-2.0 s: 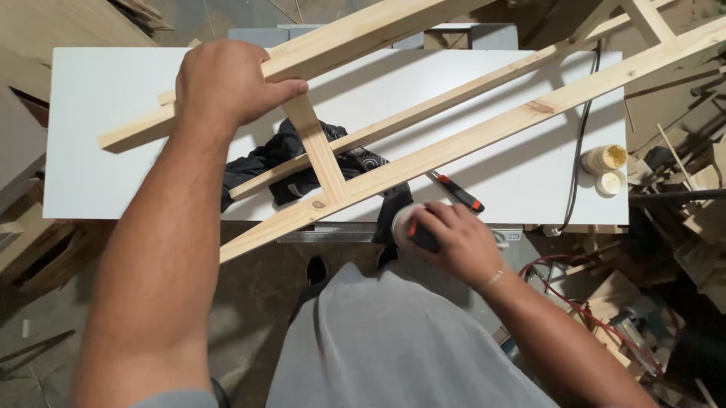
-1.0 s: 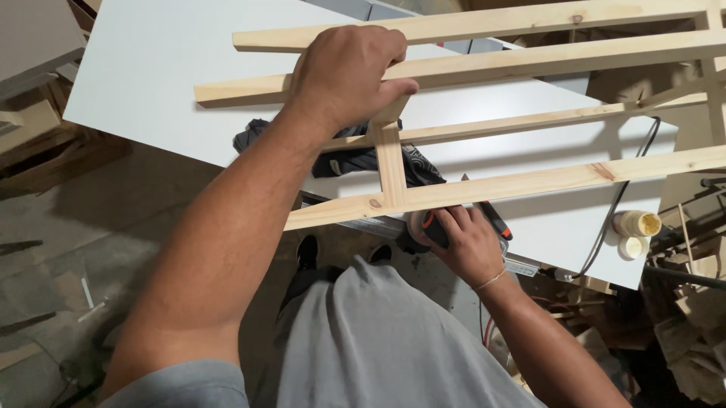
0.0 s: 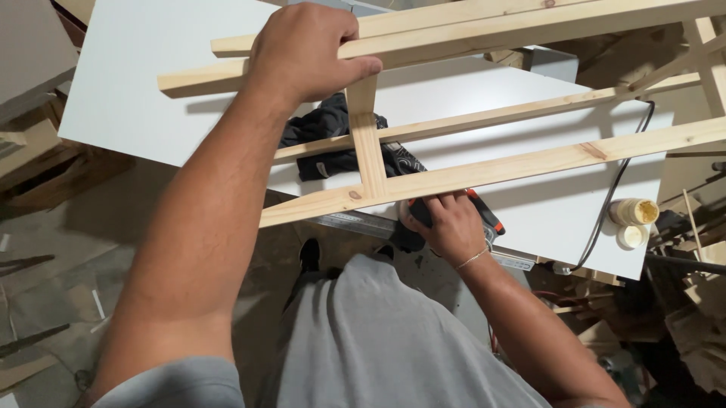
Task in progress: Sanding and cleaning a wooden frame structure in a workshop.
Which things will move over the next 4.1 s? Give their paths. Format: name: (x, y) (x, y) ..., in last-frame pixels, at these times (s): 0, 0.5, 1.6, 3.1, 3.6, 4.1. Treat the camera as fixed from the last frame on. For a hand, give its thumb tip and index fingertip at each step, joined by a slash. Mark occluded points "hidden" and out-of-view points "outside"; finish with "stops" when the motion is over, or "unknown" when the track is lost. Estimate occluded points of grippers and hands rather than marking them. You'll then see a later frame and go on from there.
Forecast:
pine wooden frame: (471, 118) (463, 97) (407, 53) (382, 63) (397, 55) (418, 52)
left hand: (376, 64)/(341, 55) (359, 46)/(353, 53) (348, 99)/(307, 92) (352, 107)/(310, 99) (348, 102)/(308, 92) (345, 93)/(299, 90)
right hand: (412, 214)/(424, 199) (402, 210)/(417, 192) (357, 204)/(354, 178) (389, 213)/(388, 183) (425, 214)/(442, 175) (397, 242)/(371, 213)

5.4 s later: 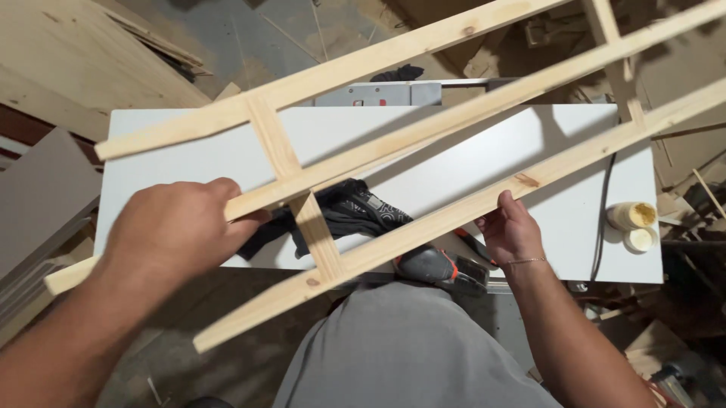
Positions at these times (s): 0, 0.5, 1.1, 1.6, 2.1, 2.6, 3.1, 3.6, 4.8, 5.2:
pine wooden frame: (437, 127) (455, 103) (452, 134) (432, 124) (431, 159) (426, 163) (434, 169) (453, 170) (470, 164) (466, 164)
black and orange utility knife: (473, 244) (473, 244) (473, 244) (473, 244) (473, 244) (473, 244) (473, 244) (474, 245) (639, 232) (639, 236)
left hand: (257, 222)/(226, 202) (276, 210)/(266, 208) (296, 228)/(286, 216) (322, 229)/(294, 218) (337, 268)/(311, 245) (340, 265)/(318, 265) (339, 254)/(320, 262) (328, 240)/(300, 250) (312, 216)/(290, 233) (311, 218)/(289, 233)
right hand: (502, 190)/(504, 205) (488, 161)/(478, 166) (467, 156)/(473, 167) (451, 226)/(465, 215) (461, 225)/(452, 240) (513, 213)/(504, 219) (508, 219)/(496, 218) (476, 247)/(480, 232) (658, 241)/(648, 226) (652, 244)/(647, 228)

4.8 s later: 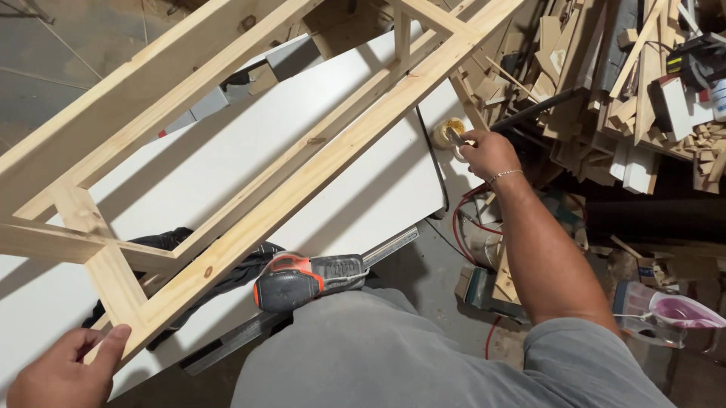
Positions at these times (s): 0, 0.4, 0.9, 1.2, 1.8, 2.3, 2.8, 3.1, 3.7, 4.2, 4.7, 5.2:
pine wooden frame: (284, 159) (281, 159) (281, 159) (281, 161) (285, 161) (285, 161) (269, 173) (218, 209) (174, 240) (165, 242) stops
black and orange utility knife: (461, 142) (465, 143) (465, 149) (467, 149) (465, 151) (466, 148) (455, 218) (416, 306) (213, 362) (189, 367) (182, 371) (181, 369)
left hand: (121, 327)/(109, 357) (124, 327)/(110, 356) (123, 326)/(108, 358) (125, 327)/(109, 352) (131, 328)/(113, 355) (129, 327)/(112, 356) (159, 345)/(148, 347) (164, 377)/(161, 340) (159, 396)/(163, 353) (154, 396)/(158, 354) stops
right hand: (469, 151)/(460, 138) (470, 152)/(462, 138) (469, 156)/(463, 143) (469, 159)/(465, 143) (467, 159)/(460, 146) (469, 158)/(465, 141) (440, 207)/(435, 190) (397, 294)/(392, 268) (214, 390)/(195, 370) (193, 390)/(173, 379) (184, 392)/(168, 377) (187, 396)/(168, 377)

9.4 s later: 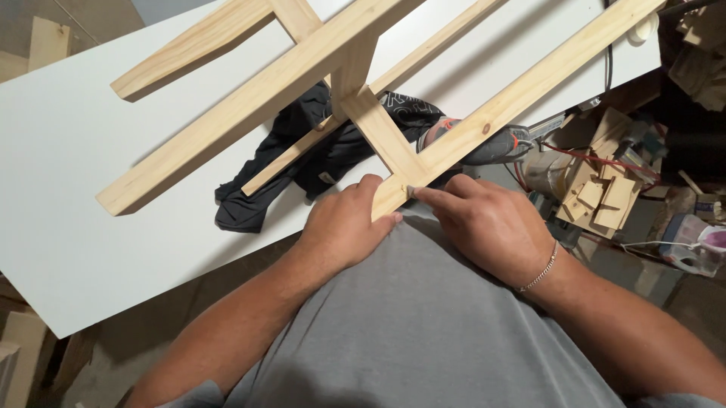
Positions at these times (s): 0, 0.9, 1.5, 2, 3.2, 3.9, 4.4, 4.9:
pine wooden frame: (415, 61) (416, 62) (417, 60) (420, 61) (447, 45) (512, 7) outside outside
black and orange utility knife: (414, 194) (411, 195) (419, 204) (413, 198) (568, 167) (675, 6) (658, 42) outside
right hand: (444, 211)/(417, 195) (439, 211)/(418, 196) (449, 219)/(431, 207) (443, 210)/(422, 200) (577, 133)/(568, 108) (677, 4)/outside (671, 4)/outside outside

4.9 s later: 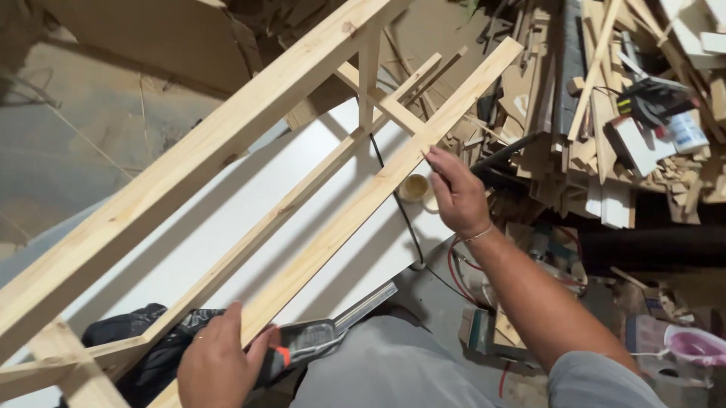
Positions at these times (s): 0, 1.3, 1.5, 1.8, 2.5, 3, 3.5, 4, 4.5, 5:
pine wooden frame: (272, 204) (307, 171) (308, 171) (309, 173) (310, 172) (310, 174) (310, 174) (309, 177) (308, 181) (309, 184)
black and orange utility knife: (437, 168) (448, 136) (446, 137) (446, 136) (444, 132) (445, 135) (458, 131) (453, 138) (452, 133) (466, 170)
left hand: (271, 326)/(237, 302) (328, 277)/(310, 278) (331, 279)/(311, 278) (332, 279)/(311, 278) (333, 281)/(312, 277) (335, 281)/(314, 278) (335, 279)/(312, 277) (333, 279)/(312, 279) (335, 282)/(312, 278) (336, 270)/(312, 272)
right hand: (433, 172)/(427, 154) (475, 136)/(447, 131) (471, 141)/(444, 131) (467, 138)/(447, 131) (465, 135)/(443, 128) (463, 137)/(445, 132) (480, 135)/(458, 127) (470, 142)/(452, 135) (467, 139)/(452, 132) (471, 179)/(454, 168)

